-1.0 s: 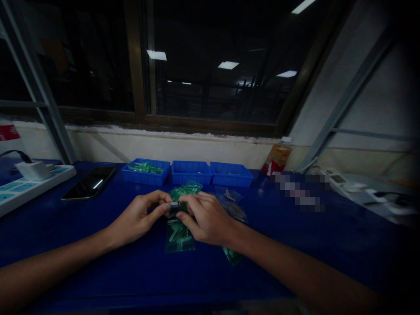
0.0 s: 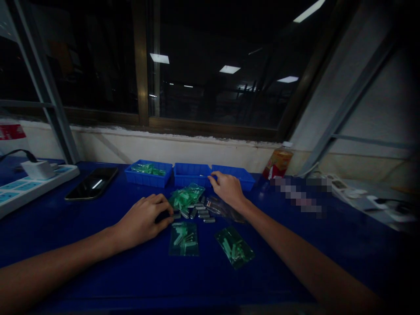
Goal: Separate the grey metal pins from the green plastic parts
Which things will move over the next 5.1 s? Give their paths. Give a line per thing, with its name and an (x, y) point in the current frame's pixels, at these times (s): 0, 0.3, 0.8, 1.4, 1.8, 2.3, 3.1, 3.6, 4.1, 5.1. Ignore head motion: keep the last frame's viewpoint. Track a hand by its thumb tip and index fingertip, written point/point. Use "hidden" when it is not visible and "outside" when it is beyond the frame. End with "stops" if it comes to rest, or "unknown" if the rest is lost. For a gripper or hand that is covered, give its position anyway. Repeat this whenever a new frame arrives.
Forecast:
left hand: (171, 218)/(172, 215) (170, 209)/(170, 209) (173, 210)/(174, 214) stops
right hand: (210, 177)/(211, 175) (197, 193)/(196, 190) (182, 218)/(183, 212) (182, 216)/(184, 213) (181, 219)/(185, 216) (180, 220)/(184, 216) (180, 218)/(182, 214) (179, 217)/(182, 211) (182, 215)/(182, 211) (179, 218)/(181, 211)

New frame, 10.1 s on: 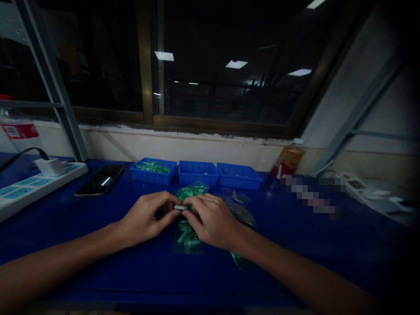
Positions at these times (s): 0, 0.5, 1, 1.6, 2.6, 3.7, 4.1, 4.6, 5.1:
grey metal pin: (180, 207) (182, 207) (182, 209) (183, 206) (207, 174) stops
left hand: (177, 211)/(179, 206) (176, 213)/(178, 205) (177, 210)/(176, 209) (177, 209)/(178, 211) (175, 222)/(185, 212) (174, 206)/(175, 207) (175, 204)/(176, 203) (177, 210)/(180, 202) (177, 212)/(181, 206)
right hand: (185, 214)/(185, 207) (185, 212)/(187, 209) (185, 213)/(186, 208) (189, 206)/(188, 202) (215, 174)/(218, 173) (215, 175)/(217, 174) (185, 213)/(188, 200) (187, 212)/(188, 209) (187, 211)/(192, 215)

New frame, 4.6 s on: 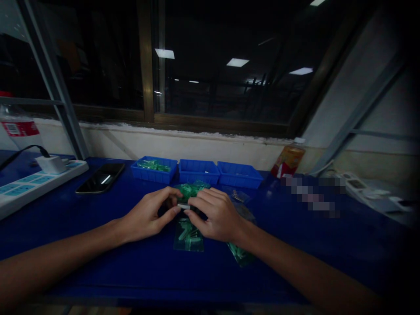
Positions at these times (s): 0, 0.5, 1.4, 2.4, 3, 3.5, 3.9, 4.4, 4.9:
left hand: (178, 208)/(181, 200) (178, 210)/(181, 203) stops

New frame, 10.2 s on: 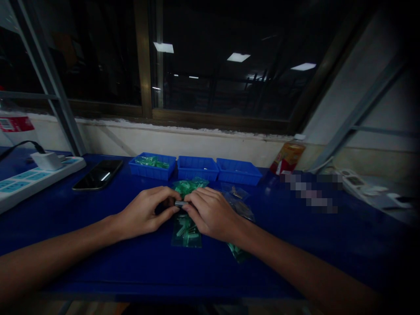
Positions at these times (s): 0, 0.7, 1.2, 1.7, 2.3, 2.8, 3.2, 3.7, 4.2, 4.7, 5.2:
grey metal pin: (181, 203) (181, 204) (187, 181) hidden hidden hidden hidden hidden hidden hidden hidden
clear bag of green plastic parts: (190, 186) (190, 186) (190, 186) (184, 190) (185, 181) (187, 178) (195, 189) (191, 183) (192, 188) (186, 189) (178, 180)
left hand: (176, 208)/(179, 202) (177, 209)/(178, 204) (177, 199)/(182, 182) (174, 199)/(180, 192) (179, 202)/(184, 198) (192, 178)/(194, 180) (183, 188)/(200, 181) (184, 178)/(185, 172) (184, 184)/(187, 181) (191, 197)/(193, 193) (183, 182)/(188, 180)
right hand: (184, 207)/(186, 205) (184, 208)/(186, 206) (192, 183)/(192, 180) (192, 186)/(192, 182) (190, 181)/(189, 176) (198, 190)/(192, 185) (202, 177)/(200, 184) (205, 192)/(193, 184) (207, 174)/(197, 186) (201, 194)/(186, 187) (198, 186)/(188, 187)

